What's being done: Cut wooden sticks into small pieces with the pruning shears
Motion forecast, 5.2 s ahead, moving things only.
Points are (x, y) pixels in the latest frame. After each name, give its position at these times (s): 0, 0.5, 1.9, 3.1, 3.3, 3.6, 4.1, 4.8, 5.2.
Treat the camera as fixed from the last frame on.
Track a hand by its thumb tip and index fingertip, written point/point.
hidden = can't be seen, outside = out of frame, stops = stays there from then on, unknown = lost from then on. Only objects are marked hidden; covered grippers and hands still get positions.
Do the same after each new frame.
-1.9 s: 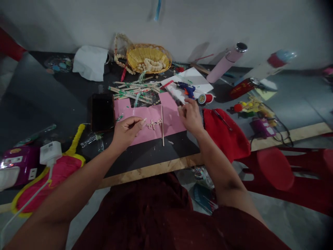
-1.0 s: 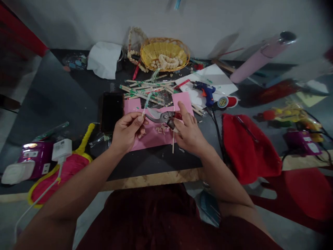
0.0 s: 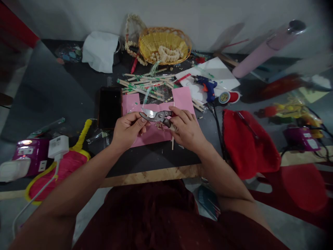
left hand: (148, 118)/(148, 123) (149, 120)/(148, 126) (149, 124)/(148, 130) (149, 123)/(151, 130) (148, 122)/(150, 126) (149, 122)/(149, 128) stops
right hand: (172, 129)/(168, 120) (169, 127)/(166, 113) (172, 127)/(166, 111) (169, 128)/(165, 114) (169, 127)/(166, 113) (172, 126)/(167, 109) (168, 128)/(165, 114) stops

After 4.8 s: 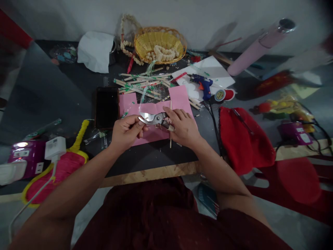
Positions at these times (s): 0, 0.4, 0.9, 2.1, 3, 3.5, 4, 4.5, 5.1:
pruning shears with red and black handles: (161, 119) (161, 119) (161, 119) (161, 120) (161, 120) (161, 120) (160, 120) (185, 98) (190, 104)
short wooden stick: hidden hidden hidden hidden hidden hidden hidden (145, 117) (153, 128)
left hand: (146, 121)/(146, 127) (146, 121)/(146, 127) (146, 122)/(147, 127) (146, 122)/(146, 128) (146, 121)/(147, 127) (146, 122)/(146, 128) (147, 123)/(146, 129) (148, 120)/(149, 122) (155, 129)/(152, 137)
right hand: (168, 126)/(164, 108) (167, 125)/(163, 110) (167, 126)/(163, 111) (169, 126)/(163, 109) (167, 126)/(163, 113) (169, 127)/(163, 109) (168, 126)/(163, 110) (181, 110)/(189, 94) (173, 116)/(171, 116)

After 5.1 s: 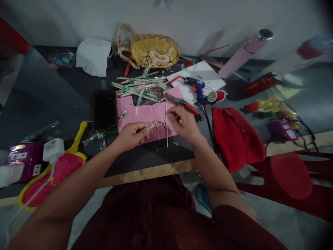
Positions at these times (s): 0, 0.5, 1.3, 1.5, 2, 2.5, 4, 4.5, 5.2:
pruning shears with red and black handles: (182, 103) (182, 103) (182, 103) (182, 103) (182, 104) (188, 103) (158, 116) (157, 120) (158, 122)
short wooden stick: (150, 128) (152, 131) (154, 137) (154, 136) (146, 120) (141, 115) (138, 120) hidden hidden
left hand: (151, 129)/(149, 137) (151, 133)/(152, 135) (148, 138)/(153, 143) (151, 137)/(153, 142) (145, 123)/(148, 120) (145, 118)/(145, 118) (144, 120)/(144, 123) (144, 122)/(145, 128) (146, 126)/(146, 131)
right hand: (168, 116)/(166, 116) (154, 132)/(158, 140) (157, 137)/(157, 147) (157, 137)/(156, 145) (181, 110)/(181, 109) (187, 104)/(188, 108) (164, 125)/(161, 118) (163, 125)/(160, 112) (166, 126)/(159, 112)

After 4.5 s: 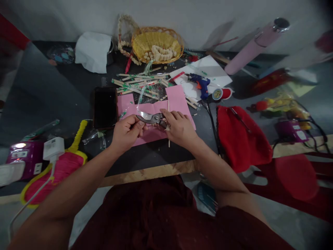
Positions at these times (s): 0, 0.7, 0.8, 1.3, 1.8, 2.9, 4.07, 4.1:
pruning shears with red and black handles: (159, 119) (159, 121) (159, 122) (160, 123) (160, 123) (186, 104) (189, 106) (189, 106)
short wooden stick: hidden hidden hidden (142, 133) (141, 134) (153, 128) (143, 116) (143, 116)
left hand: (145, 121)/(145, 127) (147, 126)/(147, 131) (148, 127)/(147, 131) (151, 133)/(147, 137) (149, 135)/(145, 141) (152, 129)/(154, 128) (142, 118)/(146, 115) (143, 118)/(146, 115)
right hand: (165, 124)/(162, 110) (168, 126)/(160, 110) (167, 126)/(161, 112) (167, 128)/(159, 111) (168, 126)/(160, 113) (183, 107)/(181, 110) (165, 119)/(159, 119) (165, 120)/(159, 119)

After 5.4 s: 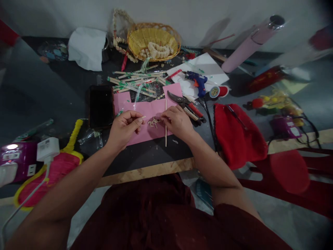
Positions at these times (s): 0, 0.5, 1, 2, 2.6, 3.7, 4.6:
short wooden stick: (143, 118) (148, 121) (150, 123) (151, 125) (150, 127) (150, 126) (140, 114)
left hand: (144, 119)/(142, 118) (149, 121)/(148, 123) (152, 125)/(150, 126) (154, 128)/(152, 129) (152, 129)/(151, 128) (152, 128)/(151, 128) (143, 117)/(141, 120)
right hand: (163, 117)/(160, 118) (153, 124)/(153, 124) (153, 125)/(154, 125) (156, 124)/(153, 125) (153, 128)/(154, 128) (153, 125)/(155, 128) (166, 112)/(162, 111)

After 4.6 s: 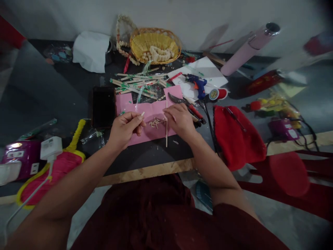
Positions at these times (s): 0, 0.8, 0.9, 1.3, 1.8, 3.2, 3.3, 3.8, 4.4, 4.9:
pruning shears with red and black handles: (187, 105) (191, 102) (208, 91) (202, 91) (182, 101) (154, 117) stops
short wooden stick: (142, 115) (142, 114) (143, 114) (141, 112) (137, 109) (137, 117) hidden hidden hidden hidden
left hand: (145, 117)/(143, 121) (145, 117)/(144, 120) (145, 116)/(144, 119) (145, 115)/(143, 118) (140, 111)/(139, 113) (144, 119)/(144, 124) stops
right hand: (167, 113)/(163, 112) (190, 105)/(190, 107) (210, 93)/(201, 97) (198, 104)/(197, 100) (177, 119)/(173, 110) (164, 128)/(158, 109) (164, 127)/(157, 110) stops

